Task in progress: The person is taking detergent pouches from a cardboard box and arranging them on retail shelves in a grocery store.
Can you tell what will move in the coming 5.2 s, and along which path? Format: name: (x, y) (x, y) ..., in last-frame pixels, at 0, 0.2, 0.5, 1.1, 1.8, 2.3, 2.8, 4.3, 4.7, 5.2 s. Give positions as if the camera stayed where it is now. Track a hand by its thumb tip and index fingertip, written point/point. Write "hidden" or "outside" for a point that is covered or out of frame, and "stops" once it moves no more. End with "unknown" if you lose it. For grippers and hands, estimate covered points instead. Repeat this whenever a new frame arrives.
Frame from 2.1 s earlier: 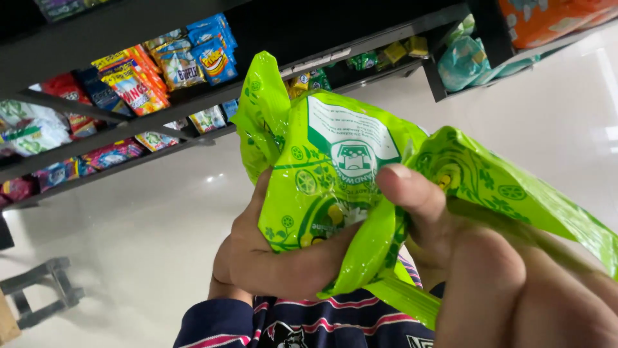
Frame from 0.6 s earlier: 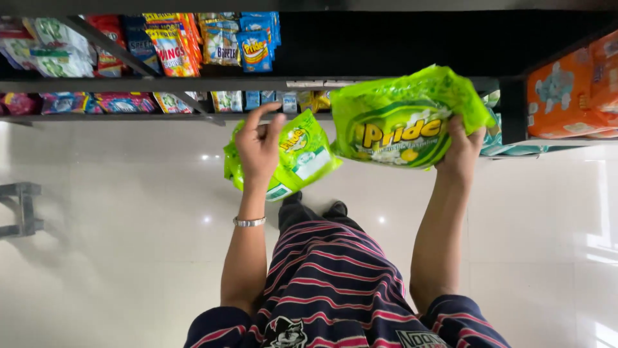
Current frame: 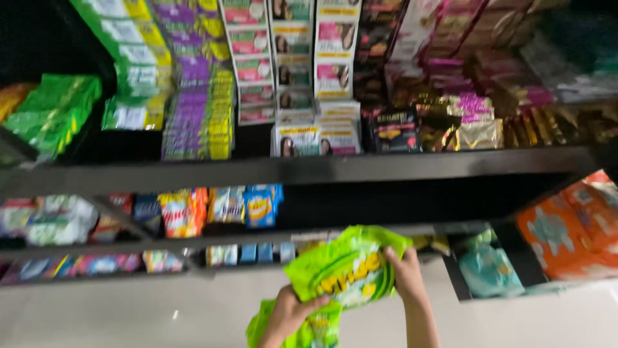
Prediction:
green Pride detergent pouch: (346, 269) (330, 251) (321, 223) (335, 168) (308, 134) (308, 133) (306, 123) stops
bunch of green Pride pouches: (304, 329) (302, 302) (299, 269) (294, 220) (294, 206) (296, 212) (296, 209) (314, 147) (314, 157) (306, 150)
left hand: (325, 300)/(323, 283) (312, 265)/(313, 237) (304, 234)/(302, 216) (316, 189)/(305, 180) (296, 158)/(291, 150) (306, 167)/(300, 163) (269, 169)/(277, 180) (293, 140)/(285, 133) (298, 149)/(280, 139) (291, 140)/(283, 138)

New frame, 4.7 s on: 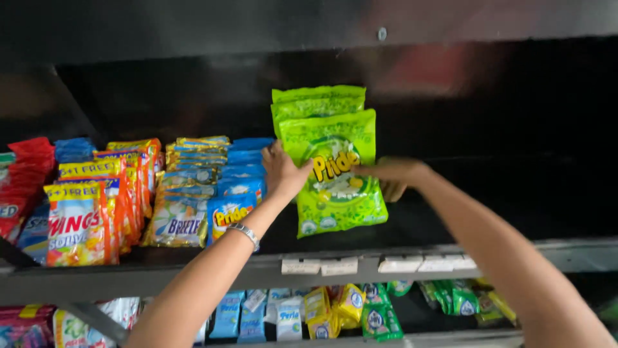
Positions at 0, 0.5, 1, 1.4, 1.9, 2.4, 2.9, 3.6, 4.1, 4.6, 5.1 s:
bunch of green Pride pouches: (333, 174) (320, 162) (322, 163) (326, 163) (322, 163) (330, 161) (330, 161) hidden hidden hidden hidden
left hand: (307, 159)/(279, 145) (295, 143)/(283, 142) (282, 113)/(277, 121) (283, 113)/(278, 108) (284, 122)/(263, 105) unknown
right hand: (354, 172)/(364, 172) (349, 135)/(352, 132) (363, 111)/(367, 119) (362, 112)/(369, 116) (343, 128)/(358, 107) unknown

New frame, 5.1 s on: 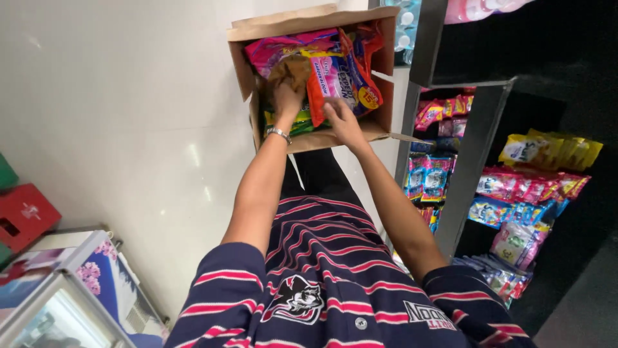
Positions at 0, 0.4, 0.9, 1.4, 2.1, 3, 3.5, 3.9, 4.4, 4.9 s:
brown cleaning cloth: (290, 72) (342, 105) (361, 122) (374, 109) (312, 137) (323, 240) outside outside outside outside
orange Tide detergent pouch: (340, 85) (321, 69) (326, 93) (291, 73) (285, 150) (329, 265) (400, 318) (405, 259) (404, 298) (396, 322)
left hand: (303, 85)/(291, 77) (320, 87)/(320, 101) (333, 55)/(327, 66) (277, 82)/(288, 89) (276, 147)/(312, 140) (312, 280)/(329, 278) outside/(387, 330) (321, 293)/(357, 271) (334, 291)/(365, 282) outside/(407, 336)
right hand: (327, 107)/(326, 99) (345, 113)/(350, 99) (363, 136)/(367, 126) (346, 135)/(364, 112) (308, 139)/(300, 110) (349, 223)/(345, 191) (354, 315)/(391, 318) (313, 341)/outside outside outside

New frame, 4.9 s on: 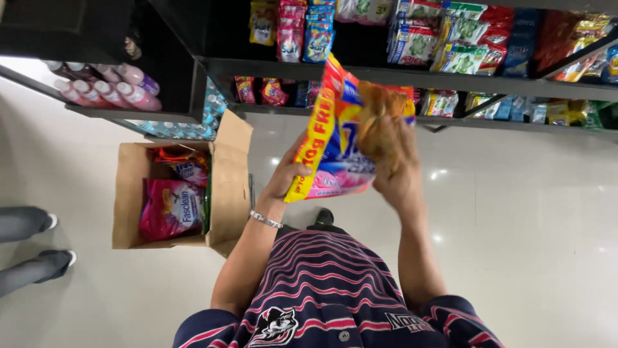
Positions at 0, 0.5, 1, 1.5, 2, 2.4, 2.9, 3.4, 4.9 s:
brown cleaning cloth: (380, 121) (409, 133) outside outside (218, 86) (195, 152) (195, 161) (191, 149) (177, 212)
orange Tide detergent pouch: (343, 135) (359, 84) outside outside stops
orange Tide detergent pouch: (189, 169) (189, 169) (189, 169) (189, 169) (189, 169) (189, 169) (172, 163) (167, 169) (47, 245)
left hand: (309, 172)/(317, 131) (302, 116)/(318, 94) outside outside (222, 102)/(223, 87) (201, 169)/(193, 171) (173, 156)/(191, 165) (174, 172)/(181, 175) outside/(10, 276)
right hand: (378, 159)/(376, 127) (399, 128)/(405, 96) outside outside (231, 94)/(211, 86) (188, 143)/(187, 146) (187, 151)/(191, 154) (185, 134)/(187, 138) (149, 179)/(129, 189)

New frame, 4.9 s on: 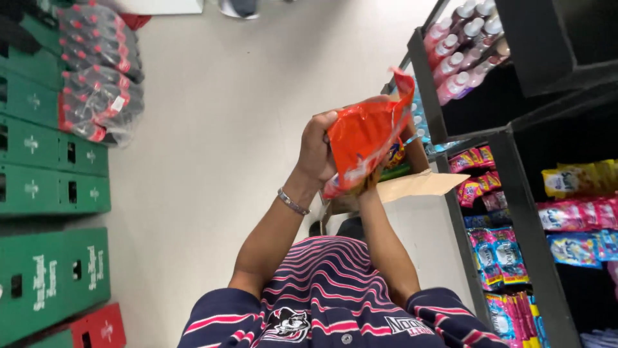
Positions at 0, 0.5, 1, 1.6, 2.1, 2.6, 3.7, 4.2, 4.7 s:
brown cleaning cloth: (367, 182) (437, 135) (484, 193) outside outside outside outside (528, 245) (408, 163)
orange Tide detergent pouch: (369, 140) (385, 97) (478, 157) (596, 295) outside outside outside hidden hidden
left hand: (330, 115)/(343, 126) (367, 130)/(380, 115) (438, 175)/(447, 167) (573, 277)/(580, 272) (610, 337)/(611, 335) outside outside (564, 255)/(564, 239) (396, 175)/(391, 165)
right hand: (397, 155)/(377, 135) (386, 157)/(427, 145) (467, 216)/(495, 189) outside outside outside outside (567, 261)/(556, 244) (406, 156)/(412, 144)

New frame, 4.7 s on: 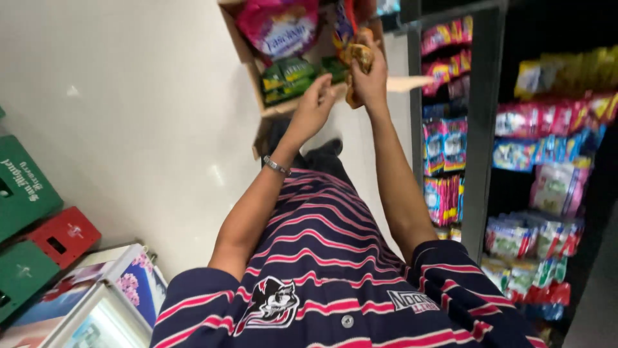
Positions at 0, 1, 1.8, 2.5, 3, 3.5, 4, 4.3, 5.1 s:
brown cleaning cloth: (359, 60) (333, 61) (348, 49) (341, 86) (257, 134) (257, 134) (257, 134) (257, 134) (235, 153)
orange Tide detergent pouch: (346, 24) (338, 11) (320, 93) (321, 185) (287, 127) (230, 150) (140, 236) (123, 209) (193, 178)
left hand: (336, 92)/(330, 75) (351, 32)/(344, 14) (323, 126)/(329, 85) (301, 226)/(314, 171) (233, 190)/(247, 147) (150, 216)/(108, 196) (140, 244)/(116, 227) (140, 222)/(129, 206) (157, 217)/(162, 213)
right hand: (354, 57)/(364, 36) (341, 66)/(339, 48) (341, 78)/(346, 51) (330, 94)/(317, 83) (343, 131)/(318, 112) (235, 216)/(249, 188) (192, 276)/(165, 280) (174, 256)/(160, 241) (243, 160)/(245, 159)

